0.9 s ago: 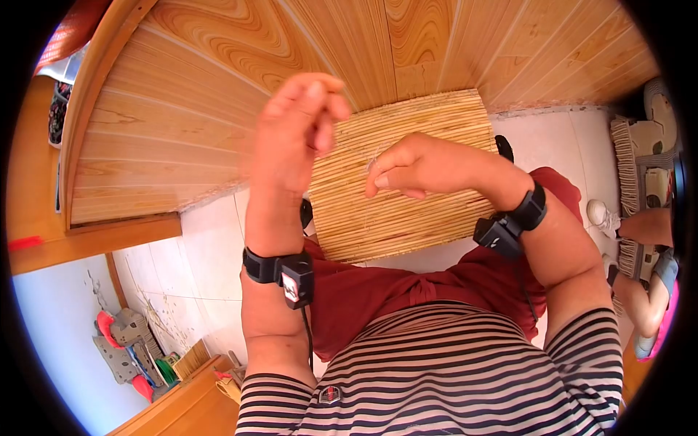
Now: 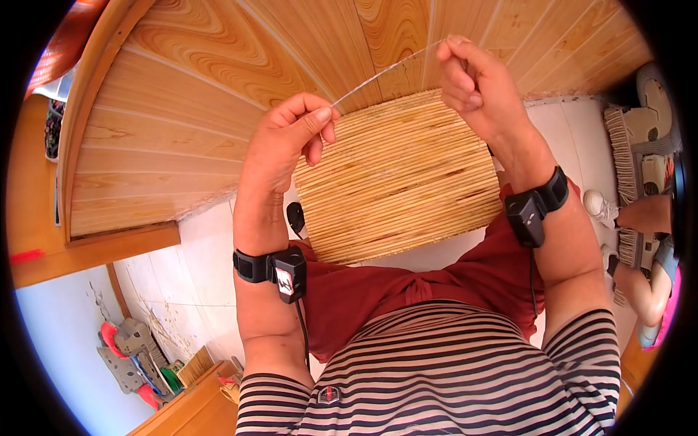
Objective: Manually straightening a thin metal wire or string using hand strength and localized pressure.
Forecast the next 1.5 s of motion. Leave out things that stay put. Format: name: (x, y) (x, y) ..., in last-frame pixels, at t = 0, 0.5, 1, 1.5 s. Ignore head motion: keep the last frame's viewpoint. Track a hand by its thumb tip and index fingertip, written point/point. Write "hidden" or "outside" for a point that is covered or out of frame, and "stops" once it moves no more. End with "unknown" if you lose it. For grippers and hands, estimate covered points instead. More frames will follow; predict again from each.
thin silver metal wire: (385, 71) (397, 59) (359, 104) (359, 102)
left hand: (327, 105)/(334, 112) (320, 103)/(329, 109) (341, 100)/(350, 109) (347, 100)/(355, 105)
right hand: (454, 38)/(444, 54) (482, 26)/(472, 33) (402, 81)/(385, 103) (372, 88)/(368, 118)

